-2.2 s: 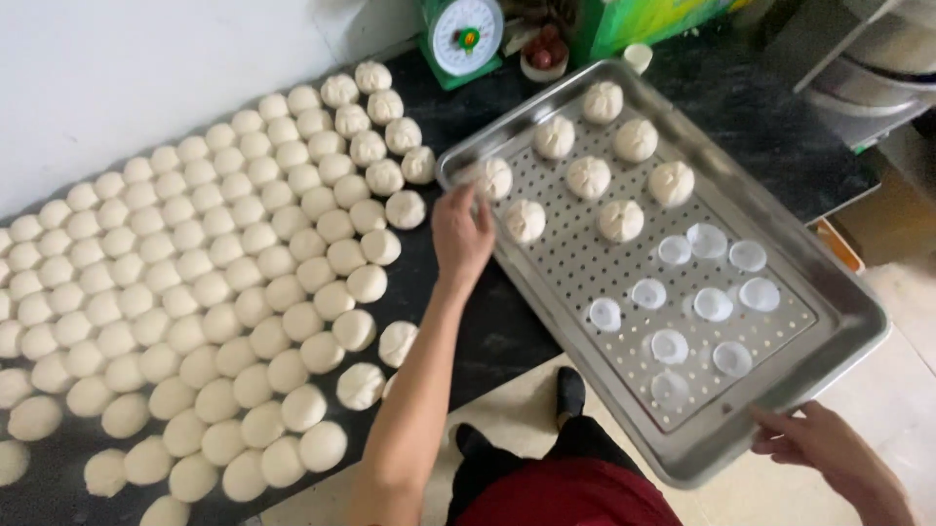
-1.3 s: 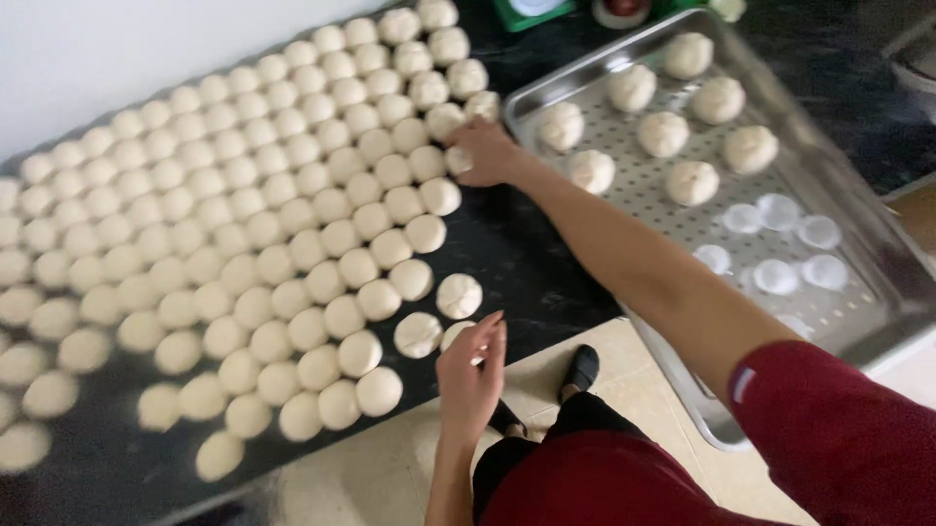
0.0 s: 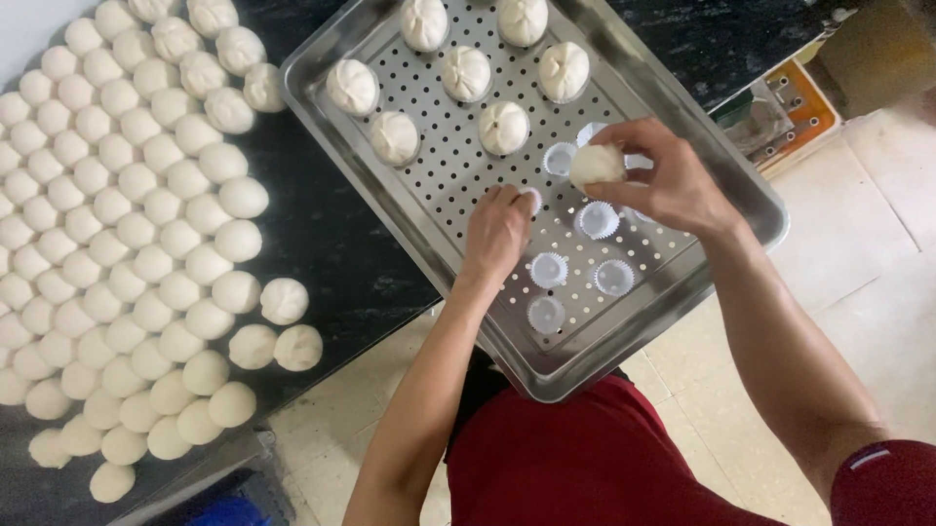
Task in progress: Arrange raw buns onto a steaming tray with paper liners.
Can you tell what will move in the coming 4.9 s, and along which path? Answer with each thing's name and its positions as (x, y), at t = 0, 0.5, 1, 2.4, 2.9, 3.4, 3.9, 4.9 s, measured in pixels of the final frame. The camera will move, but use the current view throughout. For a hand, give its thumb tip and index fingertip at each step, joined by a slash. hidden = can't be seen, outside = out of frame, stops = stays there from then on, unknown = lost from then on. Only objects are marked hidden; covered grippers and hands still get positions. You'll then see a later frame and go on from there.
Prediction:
pleated raw bun: (595, 167) (587, 183) (584, 187) (437, 178) (449, 165) stops
pleated raw bun: (284, 300) (284, 300) (284, 300) (284, 300) (284, 300) (293, 281) (550, 167) (536, 209)
white fluted paper liner: (528, 200) (539, 199) (552, 208) hidden hidden hidden hidden hidden
white fluted paper liner: hidden hidden hidden (496, 246) (501, 247) (507, 248) (542, 207) hidden
left hand: (531, 209)/(528, 199) (550, 217)/(535, 177) (575, 223)/(540, 173) (486, 247)/(481, 226) (509, 230)/(492, 214) (507, 241)/(498, 220) (547, 217)/(545, 214) (469, 234)/(461, 217)
right hand: (595, 198)/(604, 144) (578, 212)/(585, 163) (575, 214)/(582, 166) (432, 212)/(407, 164) (313, 286)/(273, 250) (301, 302)/(279, 271) (531, 197)/(543, 137) (526, 237)/(521, 193)

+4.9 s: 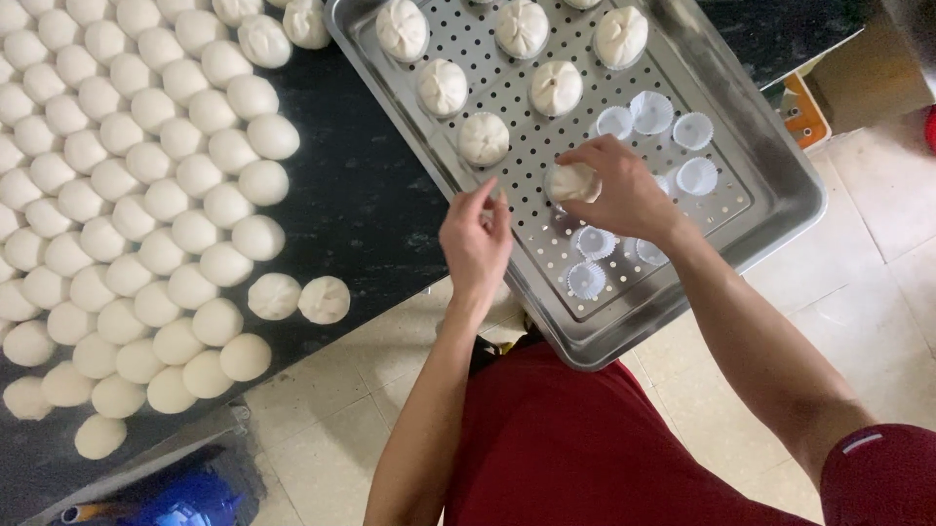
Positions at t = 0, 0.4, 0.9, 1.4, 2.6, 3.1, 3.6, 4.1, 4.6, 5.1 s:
perforated steel steaming tray: (576, 129) (576, 129) (572, 126) (581, 140) (542, 118) (565, 129) (571, 120) stops
pleated raw bun: (572, 181) (528, 201) (515, 196) (481, 171) stops
pleated raw bun: (307, 22) (307, 22) (307, 22) (307, 22) (332, 39) (346, 30) (687, 101) (642, 143) (591, 166) (558, 161)
white fluted paper liner: (614, 123) (614, 123) (614, 123) (614, 123) (614, 123) (614, 123) (612, 155) (598, 158) (574, 171) (541, 173)
left hand: (505, 200)/(497, 183) (475, 220)/(473, 202) (495, 242)/(456, 213) (488, 242)/(461, 200) (425, 204)/(407, 178) (452, 200)/(428, 170) (603, 159)/(603, 158) (608, 185)/(581, 132) (539, 209)/(531, 184) (499, 236)/(493, 225)
right hand: (562, 207)/(562, 162) (526, 224)/(514, 177) (509, 226)/(501, 171) (562, 196)/(571, 149) (338, 74)/(317, 18) (353, 64)/(344, 11) (655, 132)/(694, 83) (623, 173)/(641, 121) (586, 194)/(583, 147) (552, 187)/(550, 139)

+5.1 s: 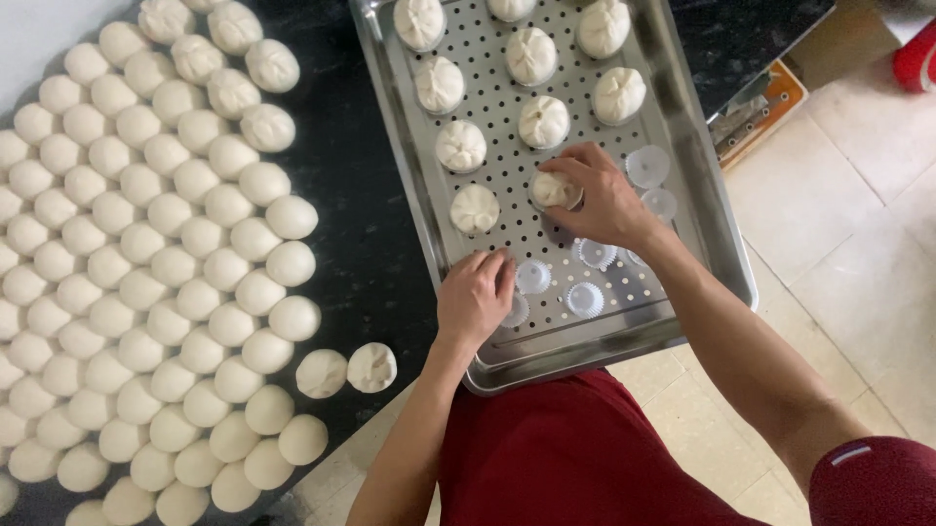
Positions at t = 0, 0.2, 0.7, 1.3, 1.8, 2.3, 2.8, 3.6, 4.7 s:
pleated raw bun: (474, 209) (474, 209) (482, 200) (489, 199) (494, 207) (494, 207) (489, 198) (487, 196) hidden
pleated raw bun: (268, 127) (268, 127) (268, 127) (268, 127) (268, 127) (268, 127) (268, 127) (268, 127) (315, 113)
pleated raw bun: (619, 95) (619, 95) (619, 95) (619, 95) (619, 95) (619, 95) (619, 95) (640, 95) (628, 87)
white fluted paper liner: (540, 203) (540, 201) (549, 202) (550, 193) (562, 210) (562, 210) hidden hidden hidden
left hand: (507, 267)/(499, 256) (512, 266)/(507, 256) (510, 235)/(486, 212) (505, 223)/(476, 178) (502, 169)/(459, 116) (500, 184)/(447, 143) (510, 218)/(480, 173) (491, 219)/(466, 189) (526, 231)/(502, 192)
right hand: (551, 213)/(543, 169) (552, 214)/(543, 166) (548, 221)/(562, 148) (548, 208)/(568, 147) (537, 160)/(567, 93) (553, 188)/(588, 118) (558, 207)/(583, 139) (608, 129)/(664, 62) (329, 136)/(305, 97)

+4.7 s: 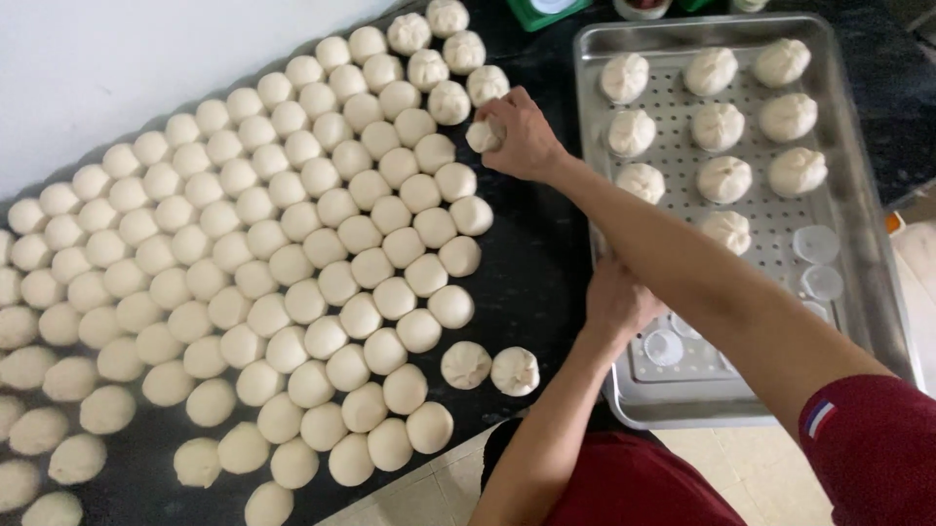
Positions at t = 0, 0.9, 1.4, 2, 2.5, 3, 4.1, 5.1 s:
pleated raw bun: (724, 232) (724, 232) (724, 232) (714, 233) (709, 236) (714, 238) (698, 228) (698, 228)
pleated raw bun: (484, 134) (874, 236) (852, 237) (771, 240) (760, 230) (784, 232) (767, 226) (767, 226)
pleated raw bun: (487, 85) (487, 85) (487, 85) (487, 85) (487, 85) (487, 85) (463, 86) (739, 296)
white fluted paper liner: (816, 244) (795, 264) (777, 253) hidden hidden hidden hidden hidden
white fluted paper liner: (663, 348) (663, 348) (663, 348) (663, 348) (663, 348) (663, 348) (665, 340) (706, 304)
left hand: (668, 280)/(653, 239) (788, 266)/(778, 219) (763, 258)/(756, 229) (711, 265)/(698, 232) (705, 256)/(694, 214) (721, 262)/(707, 212) (661, 332)/(652, 315) (697, 334)/(683, 277)
right hand: (489, 157)/(479, 118) (844, 259)/(876, 215) (831, 257)/(857, 214) (762, 259)/(773, 217) (746, 262)/(764, 206) (765, 248)/(795, 184) (466, 102)/(455, 62) (722, 318)/(740, 269)

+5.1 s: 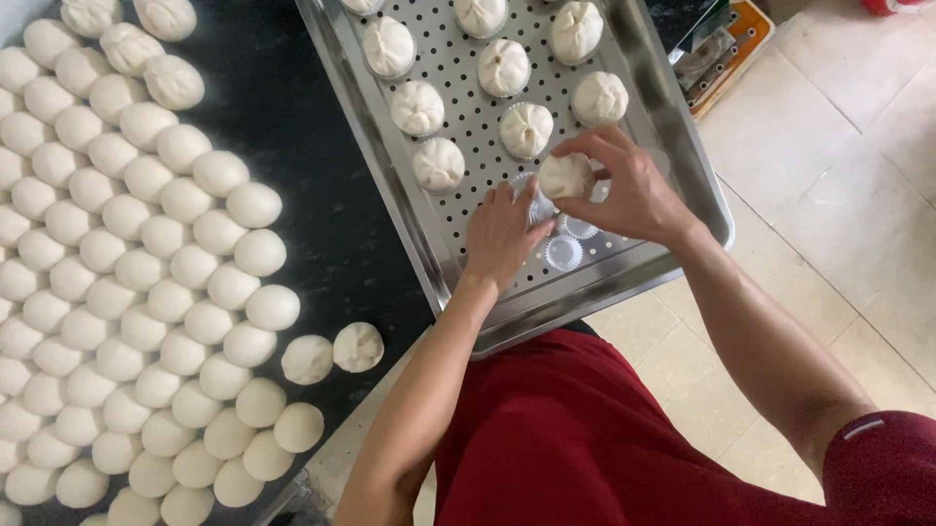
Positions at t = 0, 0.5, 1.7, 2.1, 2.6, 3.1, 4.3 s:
pleated raw bun: (565, 177) (521, 198) (460, 211) stops
pleated raw bun: (173, 82) (173, 82) (173, 82) (189, 80) (287, 62) (531, 202) (483, 278)
white fluted paper liner: (520, 221) (520, 221) (507, 273) (516, 273) (501, 274) (516, 271) hidden
left hand: (559, 224)/(529, 172) (486, 253)/(465, 233) (502, 266)/(498, 271) (512, 276)/(505, 275) (500, 272)/(495, 265) (528, 286)/(504, 245) (440, 306)/(429, 285)
right hand: (557, 204)/(558, 149) (521, 227)/(504, 183) (215, 125)/(208, 87) (154, 90)/(183, 53) (281, 73)/(291, 30) (521, 227)/(524, 174) (488, 314)/(462, 269)

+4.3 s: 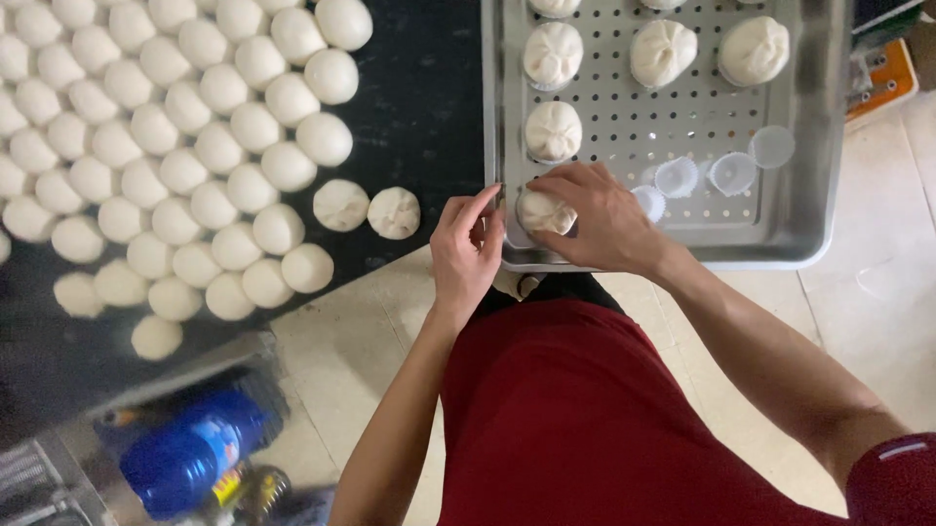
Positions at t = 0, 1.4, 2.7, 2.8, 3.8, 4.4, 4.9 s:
perforated steel steaming tray: (665, 37) (671, 15) stops
pleated raw bun: (546, 210) (562, 196) stops
pleated raw bun: (393, 213) (777, 153) (730, 159) (723, 155) (635, 132) (661, 113) (661, 113)
pleated raw bun: (341, 205) (341, 205) (341, 205) (341, 205) (341, 205) (340, 195) (470, 150)
white fluted paper liner: (676, 178) (690, 163) (665, 160) (662, 160) hidden hidden hidden
white fluted paper liner: (646, 203) hidden hidden hidden (630, 216) (652, 197) (652, 197)
left hand: (498, 214)/(497, 187) (692, 175)/(694, 169) (693, 188)/(677, 130) (691, 194)/(672, 132) (639, 227)/(642, 203) (419, 270)/(419, 255) (482, 201)/(484, 193)
right hand: (541, 240)/(534, 187) (735, 174)/(786, 128) (712, 177)/(740, 126) (706, 174)/(733, 120) (616, 168)/(636, 98) (339, 225)/(306, 179) (469, 178)/(463, 122)

